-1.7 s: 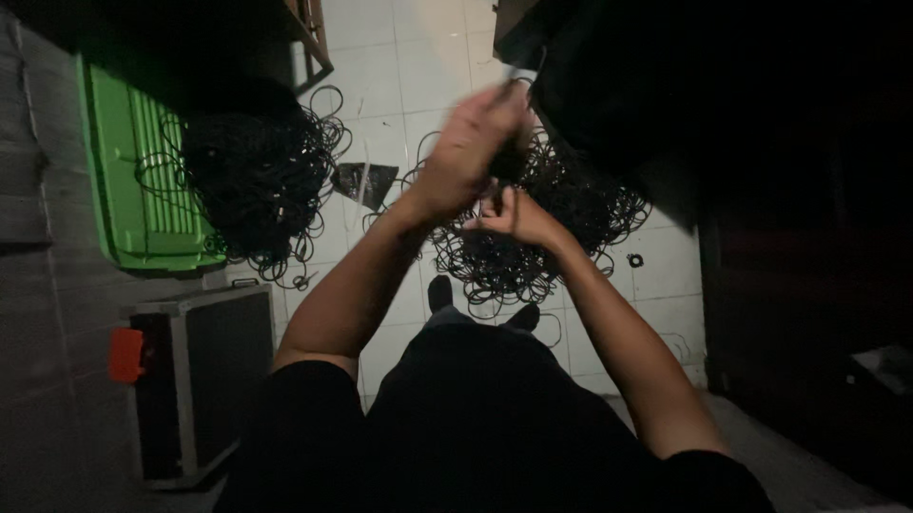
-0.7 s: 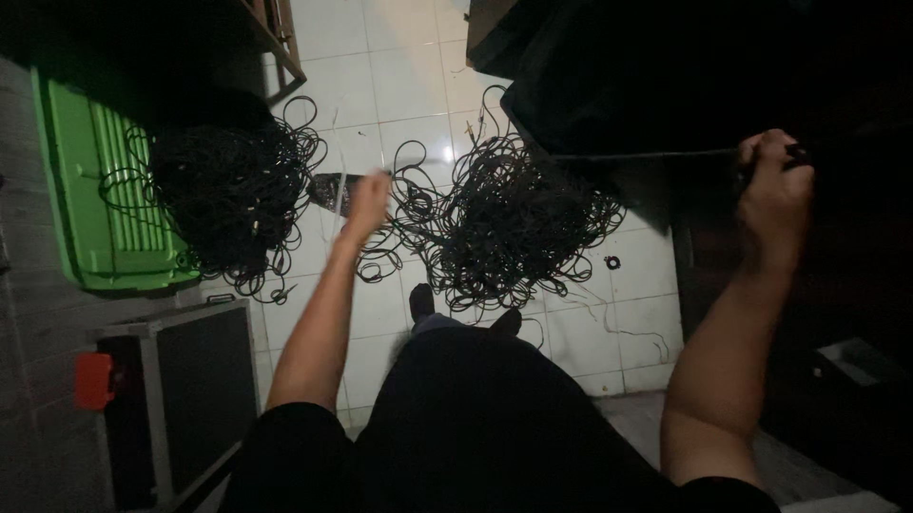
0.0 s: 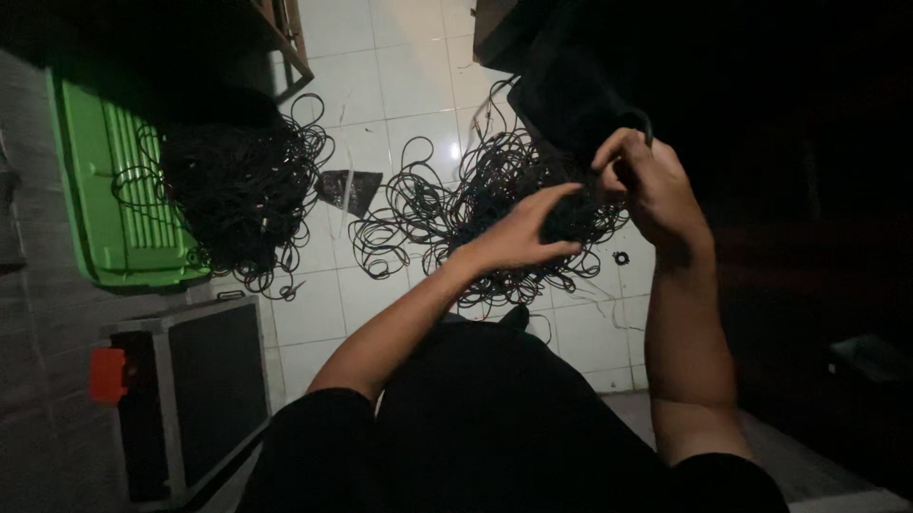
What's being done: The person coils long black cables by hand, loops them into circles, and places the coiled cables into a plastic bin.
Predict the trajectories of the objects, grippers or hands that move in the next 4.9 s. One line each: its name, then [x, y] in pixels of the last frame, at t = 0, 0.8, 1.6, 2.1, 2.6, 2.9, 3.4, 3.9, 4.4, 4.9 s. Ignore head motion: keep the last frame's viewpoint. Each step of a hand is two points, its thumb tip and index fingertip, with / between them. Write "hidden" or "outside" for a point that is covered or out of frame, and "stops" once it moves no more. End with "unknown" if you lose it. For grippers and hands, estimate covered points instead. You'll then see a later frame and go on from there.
long black cable: [611, 164] [389, 125] [479, 182] [477, 156] [329, 137] [459, 191] [446, 232] [364, 188] [513, 262] [514, 302]
left hand: [569, 245]/[574, 195] [346, 93]/[369, 93] [458, 150]/[498, 155] [450, 133]/[494, 140] [201, 77]/[241, 52] [436, 164]/[462, 176] [448, 218]/[440, 238] [302, 132]/[325, 164] [501, 242]/[502, 251] [521, 285]/[529, 321]
right hand: [631, 122]/[594, 157] [563, 208]/[563, 223] [533, 225]/[533, 238] [533, 224]/[534, 233] [518, 235]/[519, 242] [509, 212]/[502, 203] [490, 222]/[489, 210] [471, 268]/[476, 268] [572, 300]/[582, 303] [560, 273]/[548, 281]

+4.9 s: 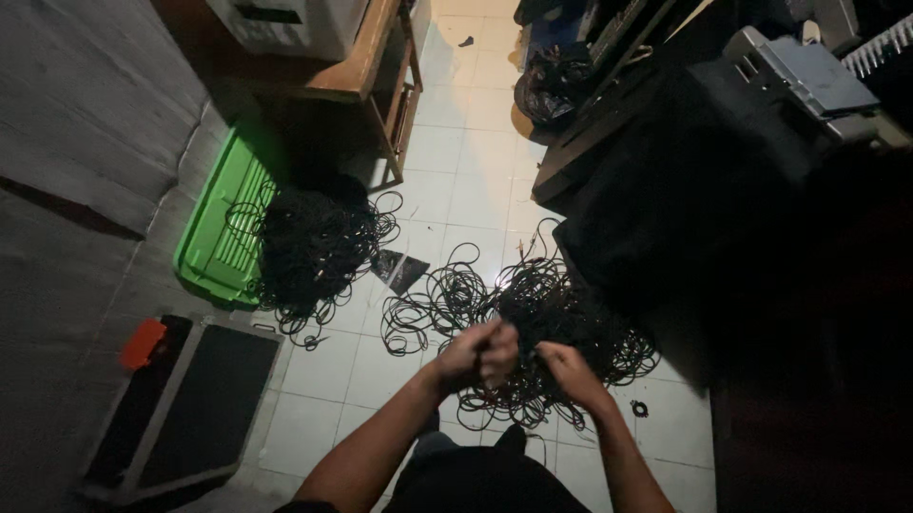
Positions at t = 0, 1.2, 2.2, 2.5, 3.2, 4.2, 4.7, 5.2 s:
long black cable: [492, 348] [418, 329] [453, 332] [404, 271] [439, 274] [369, 229] [469, 309] [399, 260]
left hand: [495, 313]/[494, 347] [413, 286]/[415, 307] [454, 306]/[456, 328] [378, 243]/[388, 254] [456, 276]/[451, 292] [362, 202]/[377, 223] [469, 313]/[466, 328] [372, 216]/[386, 236]
right hand: [544, 346]/[534, 356] [475, 350]/[479, 361] [499, 274]/[495, 273] [493, 313]/[490, 309] [486, 325]/[465, 304] [456, 328]/[458, 330] [495, 285]/[493, 285] [460, 325]/[464, 322]

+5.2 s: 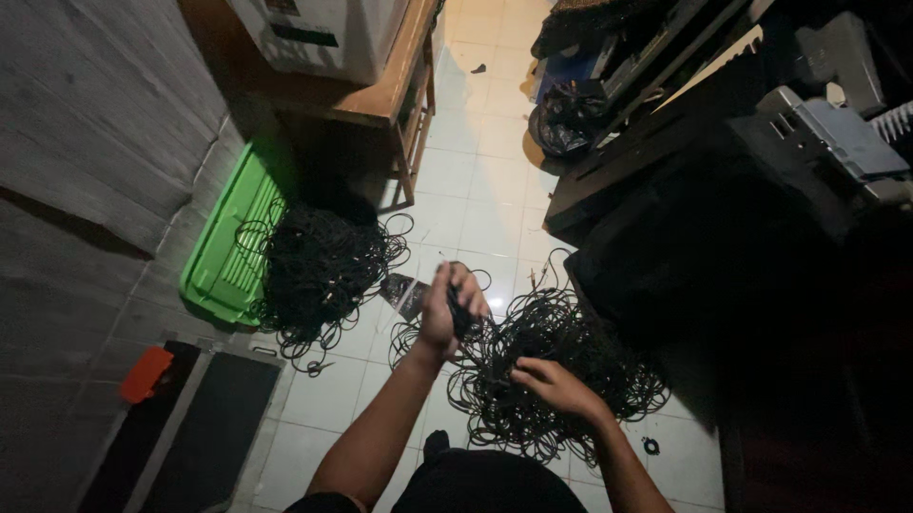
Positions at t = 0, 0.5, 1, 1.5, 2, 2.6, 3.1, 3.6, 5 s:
long black cable: [458, 306] [505, 336] [482, 328] [460, 286] [501, 341] [478, 305] [513, 351] [442, 281] [511, 386]
left hand: [442, 264]/[456, 286] [522, 334]/[513, 353] [484, 306]/[487, 323] [486, 281]/[479, 307] [512, 335]/[506, 346] [505, 302]/[500, 321] [520, 363]/[521, 362] [490, 291]/[476, 280] [536, 361]/[532, 399]
right hand: [514, 374]/[514, 369] [547, 356]/[540, 350] [530, 356]/[528, 367] [534, 372]/[529, 373] [541, 346]/[533, 348] [535, 372]/[530, 362] [547, 339]/[539, 338] [523, 392]/[520, 389] [554, 368]/[548, 366]

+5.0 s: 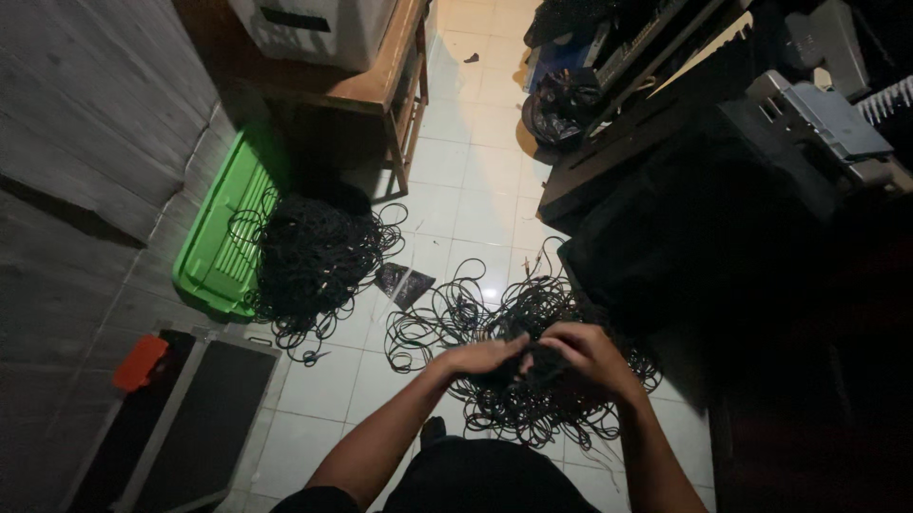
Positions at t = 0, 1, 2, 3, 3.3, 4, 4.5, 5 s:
long black cable: [506, 363] [445, 325] [444, 318] [505, 336] [452, 289] [519, 361] [457, 296] [466, 293]
left hand: [531, 338]/[527, 375] [447, 304]/[454, 311] [449, 306]/[453, 319] [514, 332]/[514, 340] [459, 268]/[465, 274] [538, 352]/[531, 383] [470, 280]/[472, 288] [502, 310]/[479, 329]
right hand: [548, 344]/[542, 343] [509, 377]/[510, 390] [517, 378]/[522, 394] [547, 320]/[541, 319] [529, 350]/[528, 356] [548, 336]/[543, 334] [512, 352]/[510, 343] [532, 331]/[534, 333]

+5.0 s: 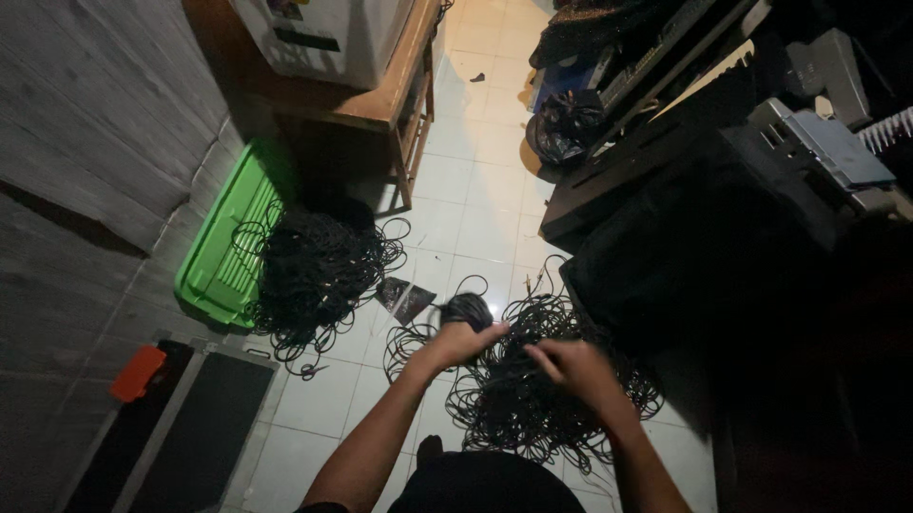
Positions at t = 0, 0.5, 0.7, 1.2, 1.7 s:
long black cable: [465, 313] [511, 368] [485, 355] [425, 284] [528, 378]
left hand: [501, 332]/[478, 350] [515, 394]/[517, 397] [498, 362]/[502, 365] [428, 264]/[438, 265] [539, 408]/[532, 415]
right hand: [531, 355]/[533, 356] [540, 332]/[521, 342] [511, 361]/[504, 360] [529, 367]/[531, 357] [538, 328]/[543, 330]

